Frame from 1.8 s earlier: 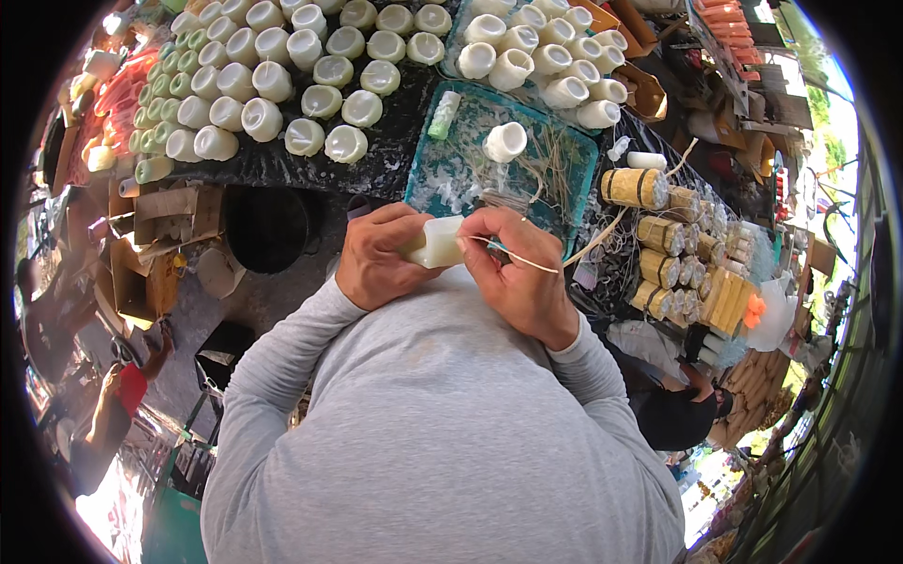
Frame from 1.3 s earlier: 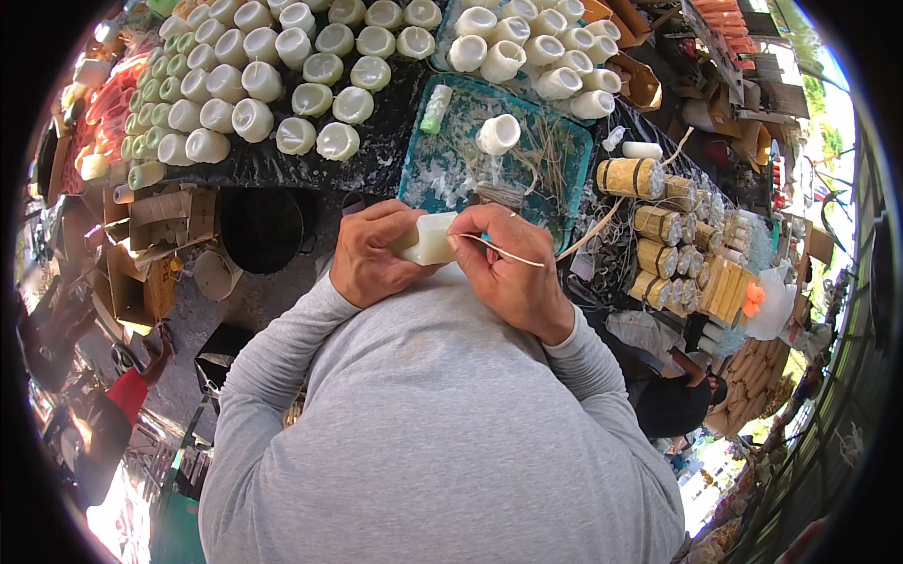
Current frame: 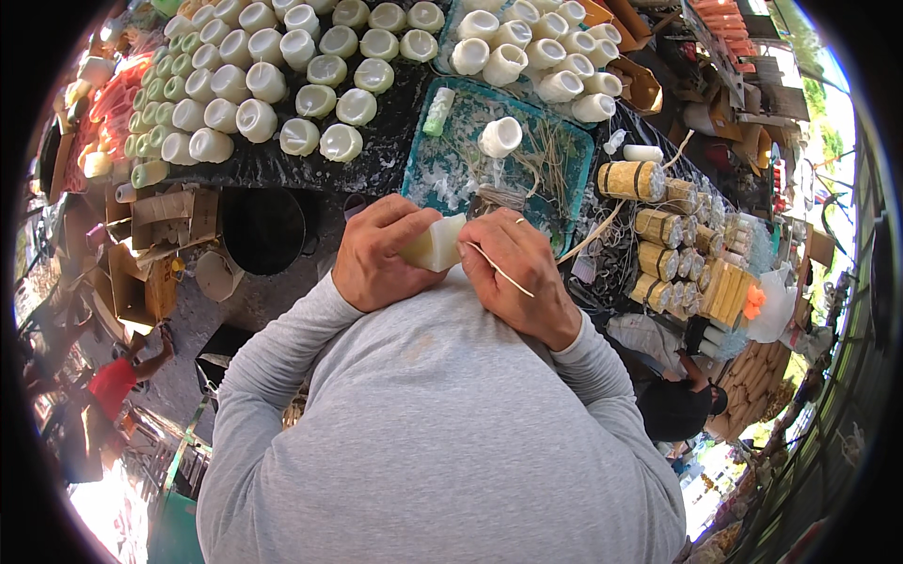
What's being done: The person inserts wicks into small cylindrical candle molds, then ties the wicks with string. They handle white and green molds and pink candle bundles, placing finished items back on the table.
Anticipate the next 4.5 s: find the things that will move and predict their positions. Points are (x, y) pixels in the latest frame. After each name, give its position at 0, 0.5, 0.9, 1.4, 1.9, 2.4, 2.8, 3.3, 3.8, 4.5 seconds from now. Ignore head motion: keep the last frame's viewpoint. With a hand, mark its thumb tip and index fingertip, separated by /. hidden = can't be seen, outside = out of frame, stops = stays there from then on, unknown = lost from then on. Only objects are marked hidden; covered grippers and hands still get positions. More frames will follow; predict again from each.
pale translucent cylindrical candle mold: (436, 244) (433, 222) (440, 217) (412, 220) (423, 208) (426, 214) (426, 214) (420, 210) (423, 215) (427, 185)
white wick string: (498, 269) (468, 255) (425, 146) hidden hidden hidden hidden hidden hidden hidden
left hand: (437, 265)/(440, 218) (450, 251)/(435, 197) (454, 257)/(433, 197) (407, 211)/(416, 198) (406, 189)/(425, 188) (397, 193)/(435, 179) (403, 196)/(438, 181) (399, 194)/(436, 179) (400, 195)/(435, 180) (420, 186)/(429, 170)
right hand: (466, 248)/(467, 238) (462, 245)/(473, 210) (450, 234)/(464, 202) (438, 222)/(454, 185) (439, 222)/(440, 196) (437, 225)/(444, 198) (436, 219)/(440, 201) (432, 214)/(434, 195) (435, 222)/(434, 210) (441, 202)/(444, 185)

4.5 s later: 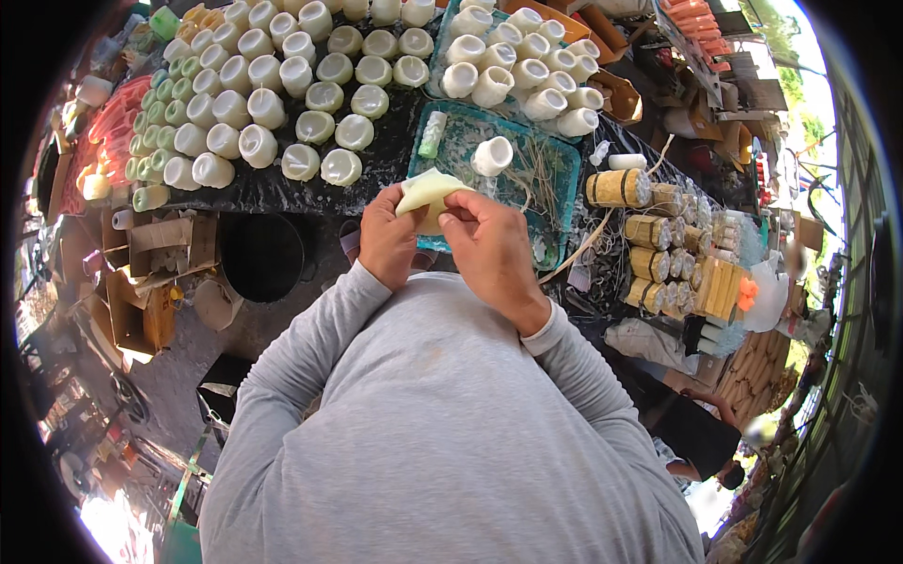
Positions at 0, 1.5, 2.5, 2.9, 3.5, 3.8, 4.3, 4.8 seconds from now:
pale translucent cylindrical candle mold: (430, 199) (393, 182) (394, 191) (407, 184) (422, 186) (430, 195) (441, 203) (434, 213)
left hand: (423, 200)/(430, 185) (380, 184)/(408, 165) (391, 193)/(408, 177) (406, 190)/(412, 173) (407, 202)/(399, 156) (409, 201)/(402, 156) (419, 201)/(421, 165) (410, 204)/(422, 186)
right hand: (446, 213)/(447, 197) (416, 188)/(412, 177) (415, 206)/(417, 194) (416, 200)/(428, 185) (437, 207)/(443, 192) (463, 235)/(457, 219) (479, 258)/(467, 244) (464, 258)/(461, 251)

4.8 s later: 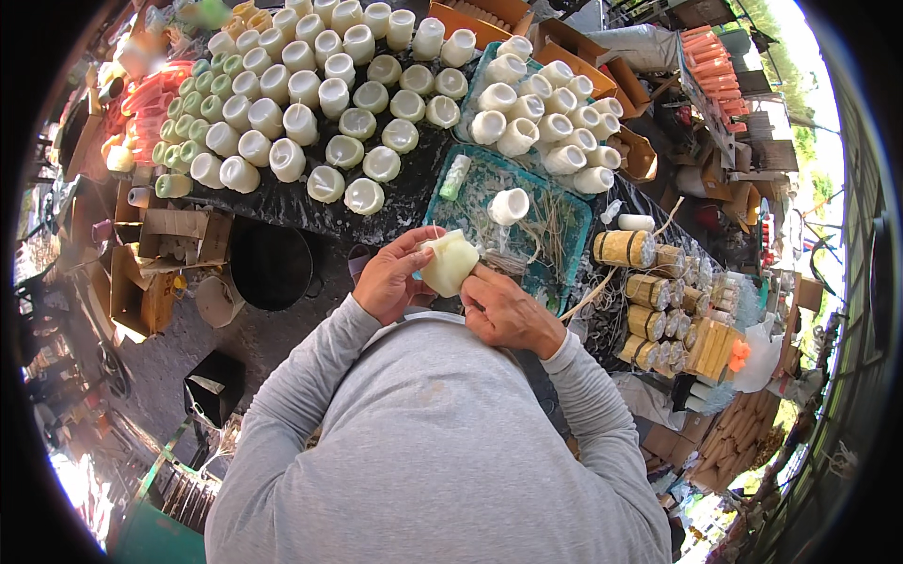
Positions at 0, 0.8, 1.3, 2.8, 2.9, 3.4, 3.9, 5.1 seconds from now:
pale translucent cylindrical candle mold: (449, 262) (405, 250) (361, 286) (394, 283) (402, 280) (417, 217) (393, 245) (419, 195)
left hand: (427, 250)/(440, 234) (383, 229)/(414, 240) (340, 258)/(363, 265) (386, 287)/(380, 259) (391, 280)/(387, 255) (405, 209)/(410, 198) (378, 235)/(386, 225) (416, 214)/(399, 184)
right hand: (472, 309)/(470, 301) (414, 281)/(420, 220) (434, 214)/(445, 199) (444, 245)/(447, 233) (443, 242)/(446, 232) (455, 244)/(459, 238) (416, 192)/(431, 166) (429, 200)/(428, 177)

